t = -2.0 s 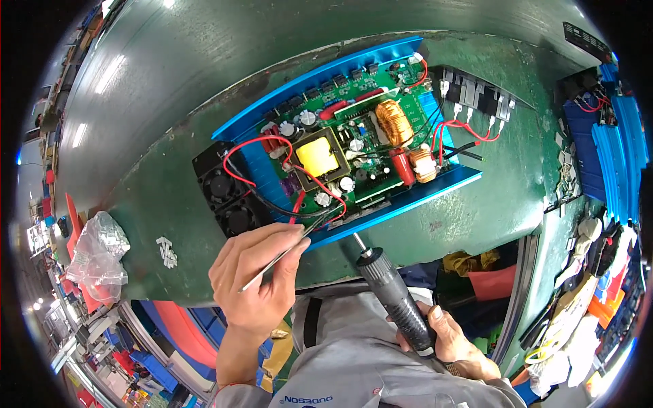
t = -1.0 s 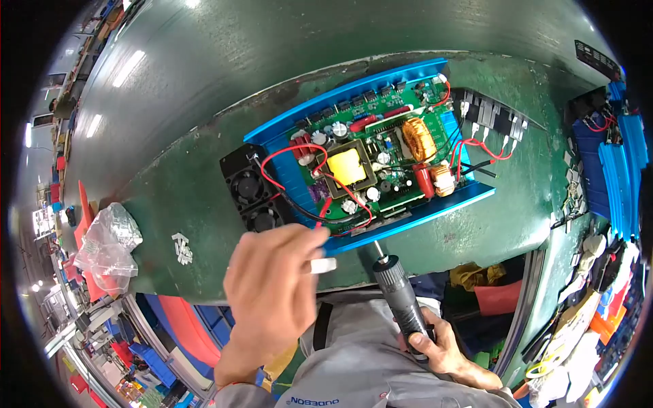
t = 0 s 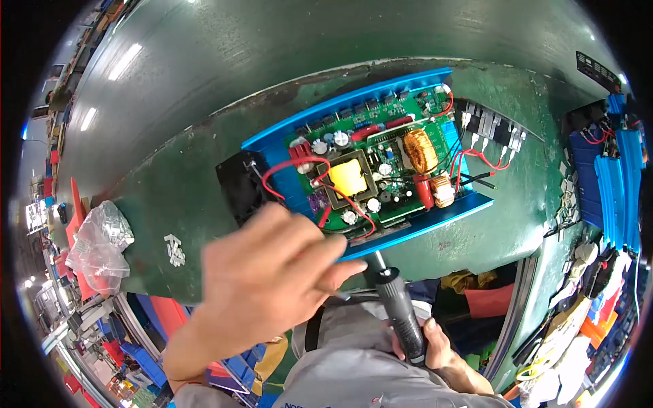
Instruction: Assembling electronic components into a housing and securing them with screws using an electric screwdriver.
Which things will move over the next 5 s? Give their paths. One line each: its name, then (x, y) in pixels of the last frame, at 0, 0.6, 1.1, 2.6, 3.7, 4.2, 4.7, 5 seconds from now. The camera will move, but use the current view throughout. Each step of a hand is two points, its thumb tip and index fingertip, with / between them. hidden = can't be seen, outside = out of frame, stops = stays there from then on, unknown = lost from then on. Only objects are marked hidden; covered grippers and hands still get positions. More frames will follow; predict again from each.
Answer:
blue inverter housing with circuit board: (371, 168) (374, 170) (381, 185) (349, 172) stops
black electric screwdriver: (399, 310) (507, 262) (543, 213) (543, 213) (543, 213) (543, 213) (531, 209) (453, 276)
metal tweezers: (337, 294) hidden hidden hidden (277, 263) (332, 267) (289, 239) (302, 223)
small metal strip: hidden hidden hidden hidden (368, 264) (409, 269) (356, 210) (348, 201)
left hand: (331, 254)/(328, 234) (368, 82)/(314, 94) (313, 209)/(341, 243) (208, 288)/(234, 272) (278, 270)/(270, 252) (344, 279)/(332, 257) (302, 234)/(290, 227) (316, 219)/(300, 208)
right hand: (431, 320)/(383, 322) (486, 303)/(504, 271) (442, 306)/(491, 266) (218, 249)/(193, 246) (382, 267)/(373, 254) (419, 268)/(415, 253) (514, 244)/(542, 222) (437, 324)/(452, 291)

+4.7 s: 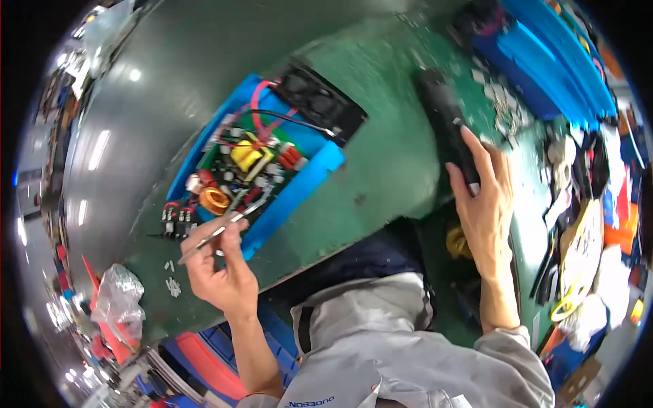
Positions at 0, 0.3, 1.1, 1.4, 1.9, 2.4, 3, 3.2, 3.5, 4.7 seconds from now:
black electric screwdriver: (450, 128) (402, 228) (344, 253) (366, 270) (384, 278) (377, 276) (375, 277) (377, 275) (388, 262) (327, 280)
metal tweezers: (217, 234) (219, 218) (213, 206) (248, 237) (267, 247) (248, 267) (317, 251) (320, 259) (314, 238) (196, 282)
small metal strip: (262, 197) (256, 193) (250, 184) (268, 187) (303, 193) hidden hidden hidden hidden hidden
left hand: (225, 227)/(216, 224) (228, 212)/(216, 208) (226, 198)/(210, 195) (258, 224)/(248, 219) (280, 228)/(263, 223) (265, 237)/(256, 226) (292, 240)/(296, 207) (291, 240)/(297, 205) (296, 229)/(295, 199) (186, 234)/(186, 216)
right hand: (454, 172)/(470, 133) (405, 283)/(414, 245) (382, 263)/(357, 277) (401, 269)/(370, 297) (421, 268)/(377, 315) (395, 311)/(377, 307) (410, 282)/(378, 301) (406, 279)/(376, 296) (414, 259)/(381, 285) (359, 294)/(348, 278)

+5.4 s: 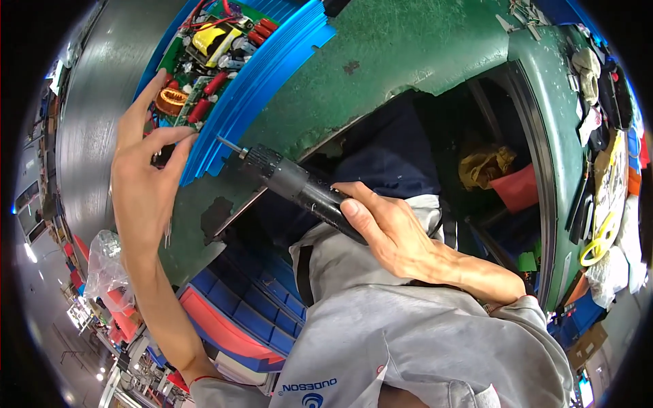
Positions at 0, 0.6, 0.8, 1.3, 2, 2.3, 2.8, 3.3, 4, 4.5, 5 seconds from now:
black electric screwdriver: (306, 192) (309, 215) (309, 212) (338, 212) (393, 188) (385, 180) (337, 172) (330, 168) (372, 183) (380, 190) (375, 190)
small metal strip: hidden hidden hidden hidden hidden (153, 211) (147, 140) (222, 81) hidden hidden hidden
left hand: (179, 137)/(184, 127) (187, 135)/(191, 125) (187, 142)/(189, 130) (205, 174)/(207, 142) (159, 194)/(143, 175) (150, 223)/(145, 221) (128, 147)/(128, 138) (196, 90)/(196, 81) (231, 99)/(232, 90) (232, 137)/(239, 94) (251, 121)/(244, 84)
right hand: (347, 203)/(334, 191) (349, 197)/(316, 228) (355, 195)/(322, 239) (375, 207)/(350, 243) (417, 190)/(394, 209) (416, 186)/(392, 202) (383, 188)/(362, 179) (382, 177)/(355, 174) (408, 161)/(352, 222) (421, 158)/(367, 228) (417, 163)/(364, 225)

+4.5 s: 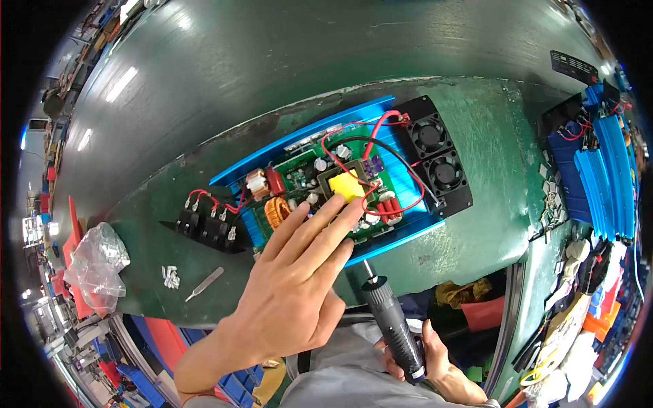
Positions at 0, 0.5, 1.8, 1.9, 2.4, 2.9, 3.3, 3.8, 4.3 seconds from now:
black electric screwdriver: (393, 326) (390, 326) (408, 308) (389, 314) (359, 318) (349, 311) (367, 326) stops
small metal strip: hidden hidden (165, 264) (174, 261) (297, 212) (312, 231) hidden hidden hidden
left hand: (326, 283)/(346, 253) (343, 273)/(352, 243) (160, 269)/(157, 266) (151, 263)/(149, 258) (284, 221)/(286, 200) (299, 231)/(302, 223) (304, 252)/(313, 243) (304, 278)/(316, 249) (307, 273)/(316, 251)
right hand: (431, 317)/(372, 347) (428, 321)/(370, 344) (433, 323)/(398, 315) (419, 331)/(386, 322) (388, 337)/(372, 317) (388, 324)/(358, 320) (401, 322)/(349, 343) (404, 334)/(356, 341) (399, 340)/(365, 343)

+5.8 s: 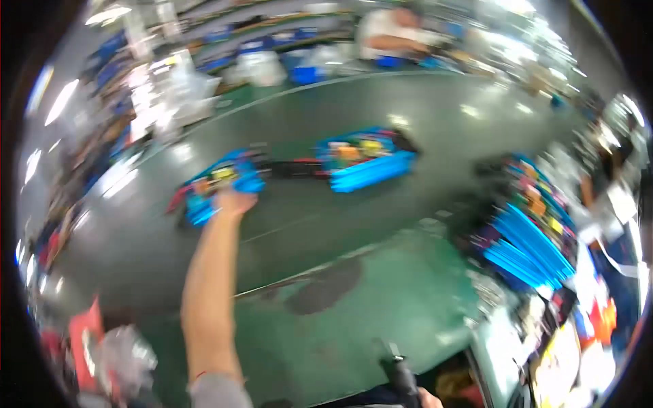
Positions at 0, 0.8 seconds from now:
blue inverter housing with circuit board: (221, 186) (216, 265)
left hand: (207, 178)/(223, 180) (186, 282)/(196, 294)

